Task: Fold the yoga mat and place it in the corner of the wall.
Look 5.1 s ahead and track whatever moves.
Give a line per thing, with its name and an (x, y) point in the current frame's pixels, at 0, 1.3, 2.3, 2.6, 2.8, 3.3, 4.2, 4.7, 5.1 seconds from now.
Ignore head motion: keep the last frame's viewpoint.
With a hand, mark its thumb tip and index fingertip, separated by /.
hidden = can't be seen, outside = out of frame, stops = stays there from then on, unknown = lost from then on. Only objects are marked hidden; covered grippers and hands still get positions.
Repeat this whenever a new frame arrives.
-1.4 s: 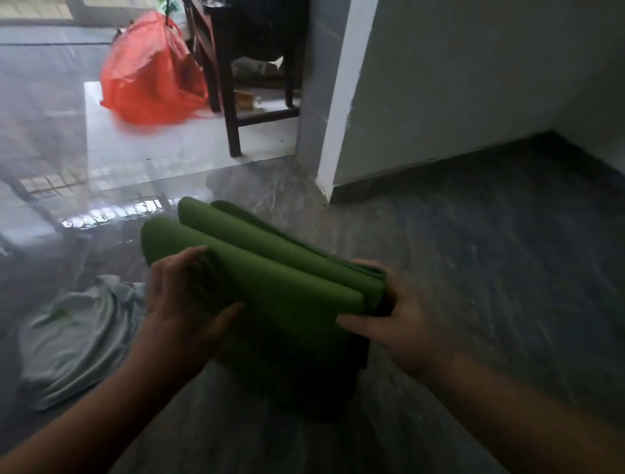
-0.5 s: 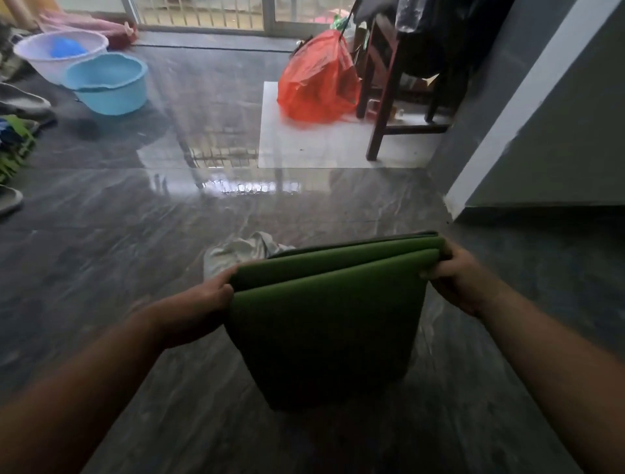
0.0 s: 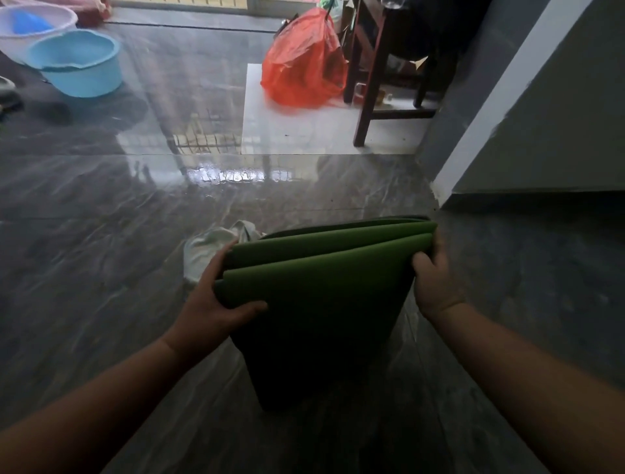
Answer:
green yoga mat: (322, 303) (402, 294) (375, 342) (374, 340) (373, 342) (374, 349) (373, 353) (373, 349) (507, 222)
left hand: (266, 304)/(240, 245) (325, 316)/(339, 287) (377, 401)/(373, 361) (375, 401)/(371, 361) (377, 393)/(372, 351) (370, 319)/(362, 289) (334, 344)/(304, 312) (337, 336)/(309, 310) (386, 195)/(308, 144)
right hand: (413, 255)/(414, 224) (471, 351)/(477, 332) (387, 408)/(393, 370) (386, 412)/(390, 376) (386, 403)/(391, 364) (391, 320)/(403, 296) (407, 364)/(441, 340) (418, 360)/(443, 336) outside

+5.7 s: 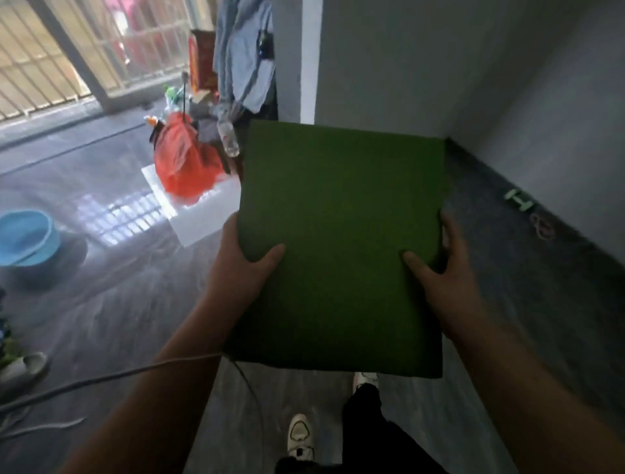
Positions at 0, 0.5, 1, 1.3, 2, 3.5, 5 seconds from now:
green yoga mat: (339, 249) outside outside outside outside (601, 249) (597, 251)
left hand: (281, 247)/(249, 211) (597, 221)/(549, 159) outside outside outside (561, 253)/(554, 242) (577, 253)/(582, 244)
right hand: (404, 252)/(442, 209) outside outside outside outside (595, 274)/(605, 274) (589, 261)/(599, 256)

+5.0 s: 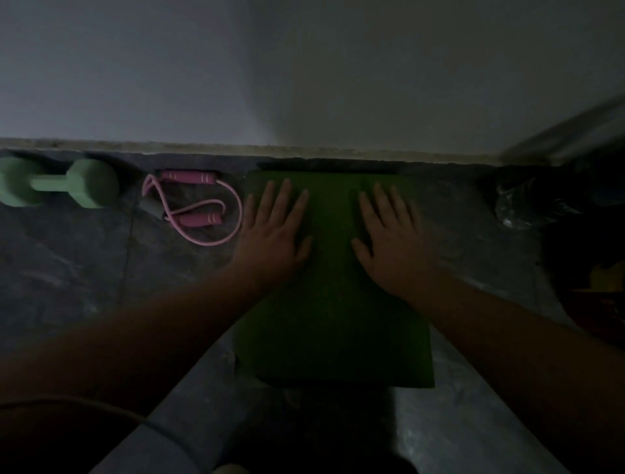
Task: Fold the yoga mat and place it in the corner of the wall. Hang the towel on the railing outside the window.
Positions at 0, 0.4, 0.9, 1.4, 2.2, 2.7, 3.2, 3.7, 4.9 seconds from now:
green yoga mat: (332, 277) (334, 274) (334, 285) (346, 308) (346, 308) (346, 308) (346, 308) hidden hidden
left hand: (312, 237)/(303, 189) (315, 237)/(309, 196) (301, 376)/(312, 327) (299, 377)/(309, 332) unknown
right hand: (353, 236)/(366, 191) (346, 233)/(357, 195) (369, 352)/(373, 306) (370, 352)/(371, 307) unknown

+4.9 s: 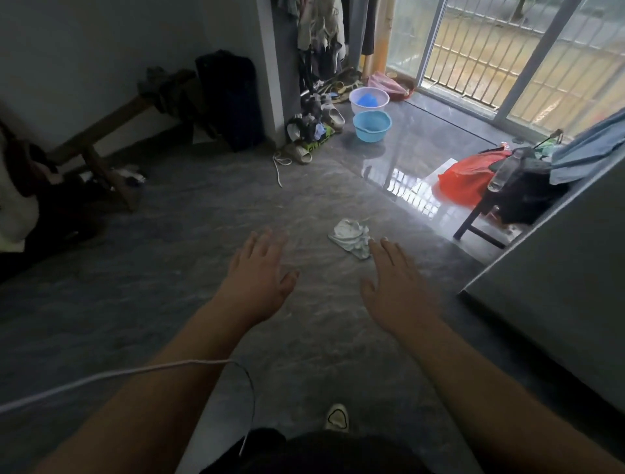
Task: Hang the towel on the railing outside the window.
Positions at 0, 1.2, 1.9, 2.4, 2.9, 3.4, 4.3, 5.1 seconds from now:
light blue patterned towel: (351, 237) (351, 237) (351, 237) (352, 235) (379, 187) (404, 67) (434, 19) outside
left hand: (295, 269)/(281, 231) (367, 147)/(368, 137) (363, 225)/(366, 219) (360, 242)/(362, 239) (374, 177)/(374, 178) (397, 45)/(394, 49) outside outside
right hand: (364, 274)/(374, 238) (395, 152)/(404, 146) (371, 234)/(378, 231) (368, 244)/(369, 244) (381, 181)/(383, 181) (407, 51)/(411, 46) outside outside

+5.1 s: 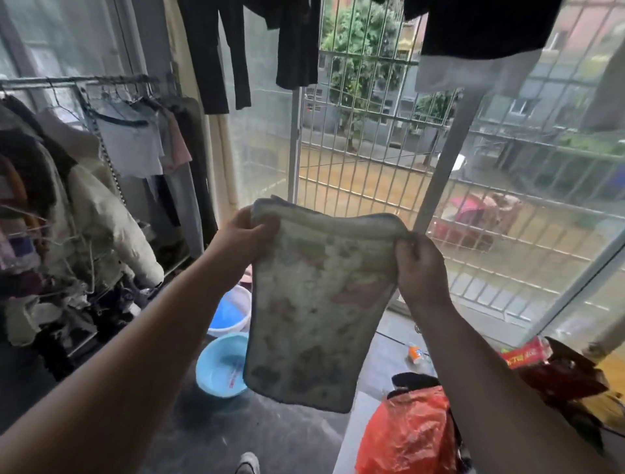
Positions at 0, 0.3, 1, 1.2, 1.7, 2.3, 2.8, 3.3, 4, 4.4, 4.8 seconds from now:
light blue patterned towel: (317, 303) (303, 225) (356, 167) (360, 157) (364, 138) (377, 110) (387, 102) (387, 109) (380, 126) (383, 122) (381, 128)
left hand: (281, 223)/(290, 218) (279, 159)/(284, 155) (342, 129)/(344, 129) (344, 126)/(347, 124) (346, 114)/(349, 112) (364, 86)/(365, 86) (375, 77)/(376, 79) (378, 87)/(378, 88) (373, 114)/(374, 112) (375, 107)/(375, 107) (374, 115)/(377, 115)
right hand: (401, 236)/(392, 244) (363, 177)/(356, 178) (395, 145)/(389, 144) (393, 137)/(388, 137) (393, 118)/(388, 116) (405, 94)/(402, 96) (414, 85)/(411, 86) (411, 93)/(409, 96) (394, 120)/(394, 116) (400, 112)/(398, 112) (395, 120)/(392, 119)

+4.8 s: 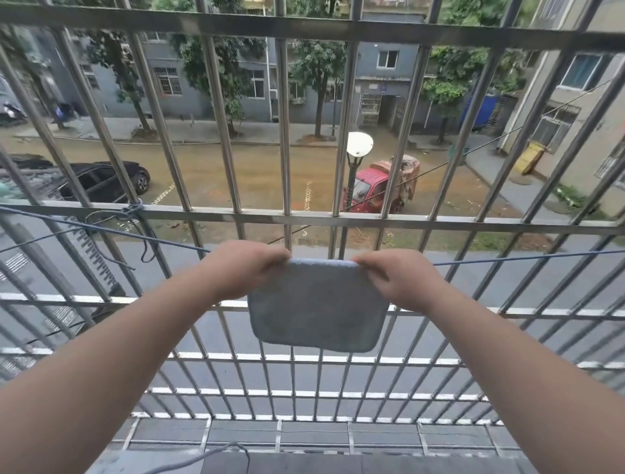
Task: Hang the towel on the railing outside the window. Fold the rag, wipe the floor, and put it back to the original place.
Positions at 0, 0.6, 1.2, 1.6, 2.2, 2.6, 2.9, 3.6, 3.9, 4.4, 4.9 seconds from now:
left hand: (277, 268)/(288, 261) (259, 256)/(263, 245) outside unknown
right hand: (367, 273)/(351, 263) (399, 277)/(389, 259) unknown

